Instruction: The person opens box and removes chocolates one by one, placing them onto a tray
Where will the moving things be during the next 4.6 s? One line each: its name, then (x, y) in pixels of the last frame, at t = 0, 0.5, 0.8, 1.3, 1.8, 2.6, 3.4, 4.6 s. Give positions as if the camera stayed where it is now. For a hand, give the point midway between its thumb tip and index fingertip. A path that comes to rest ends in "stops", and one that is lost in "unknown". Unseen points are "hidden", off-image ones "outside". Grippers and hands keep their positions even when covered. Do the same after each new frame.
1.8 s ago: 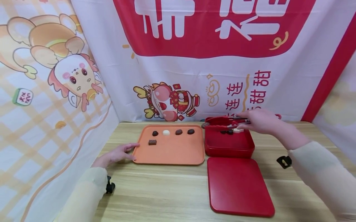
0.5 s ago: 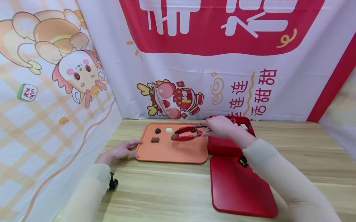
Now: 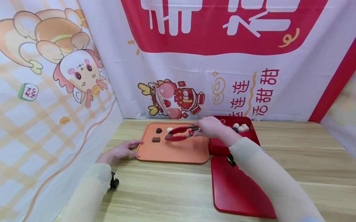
red tongs: (190, 131) (190, 133) (190, 133) (204, 125) (235, 120) (259, 129) (258, 130) (255, 133)
right hand: (191, 133) (190, 134) (191, 134) (203, 124) (233, 119) (257, 132) (258, 134) (254, 136)

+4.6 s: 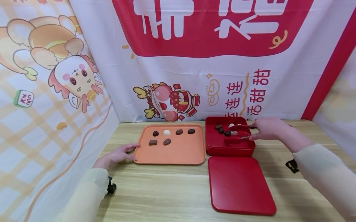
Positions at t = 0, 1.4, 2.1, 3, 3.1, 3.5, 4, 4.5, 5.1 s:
red tongs: (249, 132) (251, 133) (252, 135) (233, 123) (230, 123) (212, 128) (198, 133) (197, 134) (200, 134)
white heart-shaped chocolate: (234, 133) (234, 135) (232, 137) (210, 127) (206, 126) (191, 132) (180, 138) stops
right hand: (248, 135) (251, 136) (251, 139) (233, 126) (228, 125) (211, 130) (198, 137) (196, 137) (200, 135)

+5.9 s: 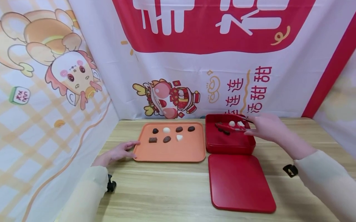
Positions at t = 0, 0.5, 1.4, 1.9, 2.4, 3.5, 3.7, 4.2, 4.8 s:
red tongs: (243, 124) (250, 128) (248, 128) (251, 117) (250, 110) (244, 110) stops
right hand: (241, 129) (254, 135) (249, 134) (253, 121) (250, 111) (246, 106) (246, 104) (242, 102) (242, 106)

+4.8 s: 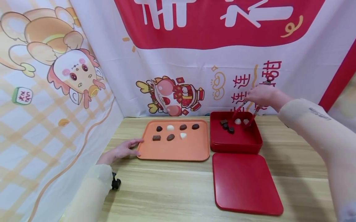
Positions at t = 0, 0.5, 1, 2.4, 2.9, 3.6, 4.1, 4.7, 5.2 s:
red tongs: (250, 107) (253, 110) (254, 111) (255, 112) (257, 107) (224, 116) (211, 123) (211, 124) (225, 119)
white round chocolate: (238, 121) (238, 121) (238, 121) (238, 121) (234, 114) (201, 127) (195, 134) stops
right hand: (249, 104) (256, 109) (257, 111) (259, 112) (263, 108) (225, 115) (214, 123) (214, 125) (225, 119)

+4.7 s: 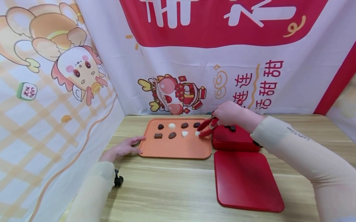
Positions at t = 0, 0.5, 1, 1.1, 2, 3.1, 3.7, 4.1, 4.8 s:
red tongs: (213, 123) (227, 118) (253, 119) (254, 122) (251, 126) stops
right hand: (216, 124) (227, 118) (255, 123) (257, 126) (254, 136) (255, 134) (250, 138) stops

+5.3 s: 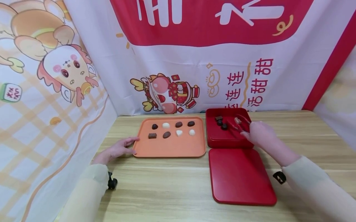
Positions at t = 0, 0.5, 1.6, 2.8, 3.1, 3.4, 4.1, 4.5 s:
red tongs: (243, 126) (243, 127) (247, 127) (236, 117) (223, 121) (207, 125) (187, 135) (179, 141)
white rectangular chocolate: (238, 120) (235, 120) (234, 119) (214, 111) (200, 117) (184, 123) (165, 136) (157, 144)
right hand: (245, 136) (245, 135) (248, 134) (241, 120) (229, 124) (212, 129) (189, 136) (179, 143)

